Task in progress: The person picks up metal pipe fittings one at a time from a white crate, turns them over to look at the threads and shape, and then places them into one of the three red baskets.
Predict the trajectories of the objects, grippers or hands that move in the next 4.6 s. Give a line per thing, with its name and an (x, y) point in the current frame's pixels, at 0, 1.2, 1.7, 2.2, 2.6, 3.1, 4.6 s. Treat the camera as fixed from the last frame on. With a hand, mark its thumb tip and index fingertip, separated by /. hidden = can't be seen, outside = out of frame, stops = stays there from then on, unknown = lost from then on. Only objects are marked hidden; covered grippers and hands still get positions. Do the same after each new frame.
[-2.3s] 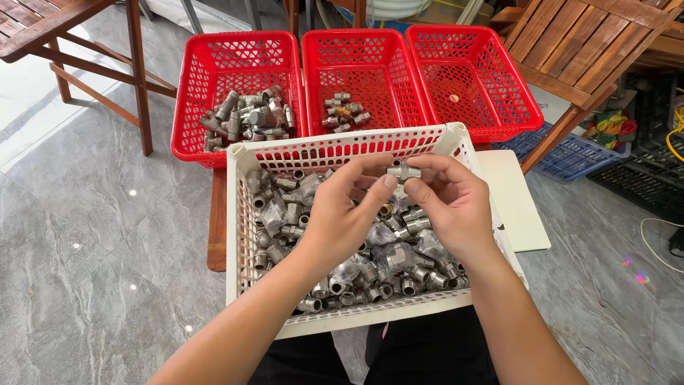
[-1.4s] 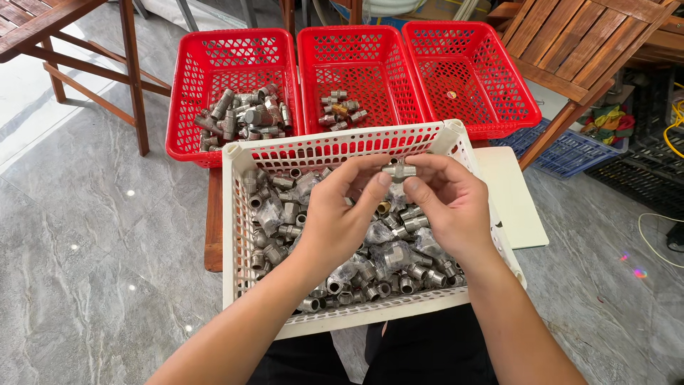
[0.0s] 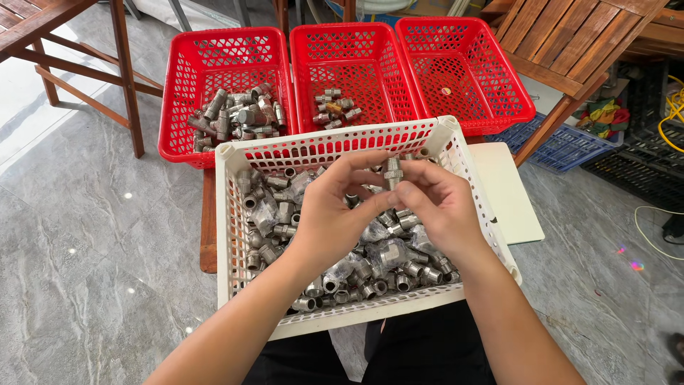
silver threaded hex pipe nipple: (393, 173) (394, 184) (394, 174) (394, 171) (391, 172) (354, 102) hidden
left hand: (397, 193)/(381, 155) (393, 182)/(395, 170) (380, 187)/(382, 165) (384, 183)/(383, 157) (381, 178)/(381, 158) (354, 107)/(355, 91) (312, 191)/(305, 181)
right hand: (401, 186)/(393, 170) (380, 195)/(390, 170) (404, 177)/(396, 164) (399, 179)/(397, 159) (402, 181)/(396, 162) (363, 114)/(358, 87) (333, 179)/(324, 169)

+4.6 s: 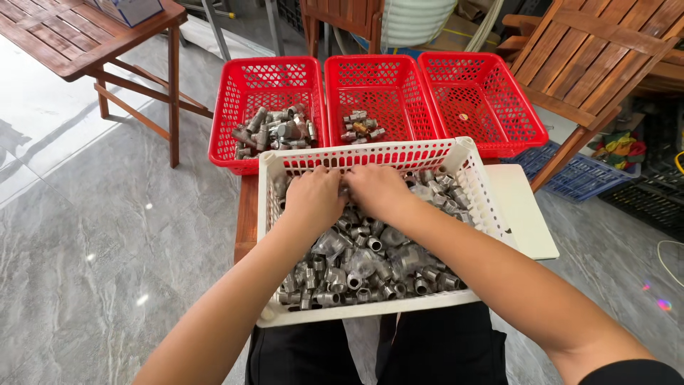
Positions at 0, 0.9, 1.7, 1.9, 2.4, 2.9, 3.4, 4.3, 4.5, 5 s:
left hand: (341, 198)/(335, 190) (402, 189)/(399, 177) (405, 195)/(404, 170) (400, 189)/(402, 175) (404, 193)/(403, 178) (403, 192)/(401, 174) (409, 198)/(405, 176) (404, 193)/(404, 176) (404, 193)/(402, 171) (406, 197)/(407, 179)
right hand: (359, 189)/(352, 180) (409, 195)/(409, 175) (415, 198)/(415, 180) (412, 202)/(415, 180) (415, 200)/(416, 180) (417, 198)/(417, 181) (416, 200)/(419, 181) stops

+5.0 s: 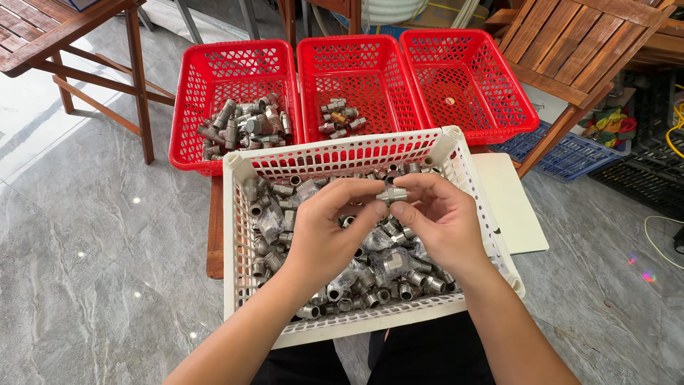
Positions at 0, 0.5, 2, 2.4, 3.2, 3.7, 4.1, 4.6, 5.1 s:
left hand: (381, 204)/(382, 184) (381, 207)/(383, 202) (376, 207)/(379, 177) (390, 219)/(376, 184) (394, 222)/(385, 186) (382, 203)/(380, 183) (393, 220)/(379, 178) (394, 217)/(386, 186) (376, 201)/(376, 172)
right hand: (393, 207)/(395, 184) (387, 209)/(390, 180) (386, 215)/(391, 189) (396, 204)/(391, 184) (395, 208)/(392, 188) (381, 217)/(388, 189) (395, 205)/(389, 184) (381, 212)/(389, 194) (387, 200)/(386, 184)

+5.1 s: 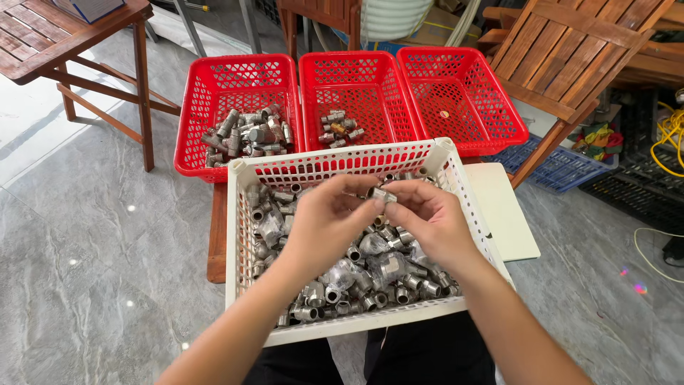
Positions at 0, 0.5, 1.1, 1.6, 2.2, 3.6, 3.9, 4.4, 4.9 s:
silver threaded hex pipe nipple: (382, 197) (344, 101) (334, 114) stops
dull metal threaded pipe fitting: hidden hidden hidden hidden (378, 181) (383, 197) stops
left hand: (374, 206)/(374, 178) (343, 110)/(343, 95) (327, 130)/(331, 128) (329, 199)/(334, 196) (372, 204)/(369, 173) (371, 213)/(369, 172) (385, 217)/(379, 192) (366, 205)/(368, 171) (385, 215)/(372, 181)
right hand: (385, 205)/(384, 190) (349, 112)/(346, 94) (341, 115)/(338, 113) (350, 205)/(348, 195) (387, 185)/(381, 170) (375, 215)/(379, 188) (373, 214)/(382, 195) (379, 212)/(386, 185) (392, 201)/(387, 188)

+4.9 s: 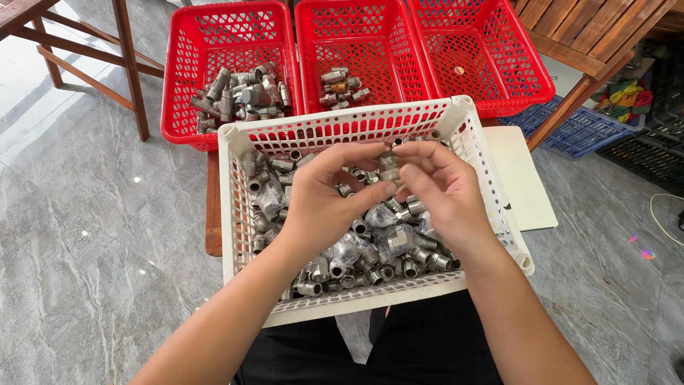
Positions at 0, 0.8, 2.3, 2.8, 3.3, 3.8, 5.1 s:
dull metal threaded pipe fitting: (389, 168) (391, 167) (394, 163) (389, 158) (379, 128) (342, 30) (326, 63)
left hand: (393, 185)/(379, 146) (394, 187)/(383, 148) (389, 174)/(388, 151) (381, 165)/(381, 145) (377, 131)/(374, 114) (338, 44)/(340, 32) (335, 144)/(343, 149)
right hand: (402, 169)/(396, 154) (401, 173)/(393, 153) (397, 170)/(395, 154) (399, 170)/(394, 147) (380, 142)/(384, 113) (347, 46)/(344, 28) (366, 151)/(348, 144)

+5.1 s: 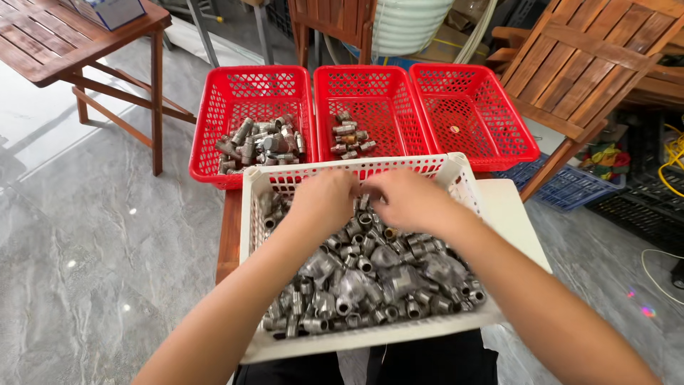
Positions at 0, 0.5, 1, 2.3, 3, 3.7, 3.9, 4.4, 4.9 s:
silver threaded hex pipe nipple: hidden hidden (388, 204) (387, 190) (391, 192) (395, 194) stops
left hand: (348, 191)/(355, 196) (345, 211)/(351, 210) (386, 221)/(382, 206) (378, 198)/(381, 188) (385, 200)/(383, 181) (391, 203)/(388, 178) (384, 198)/(387, 181) (387, 198)/(389, 181) (391, 202)/(391, 183)
right hand: (377, 198)/(361, 192) (363, 226)/(372, 215) (396, 204)/(389, 198) (387, 204)/(390, 184) (402, 199)/(397, 187) (401, 200)/(399, 185) stops

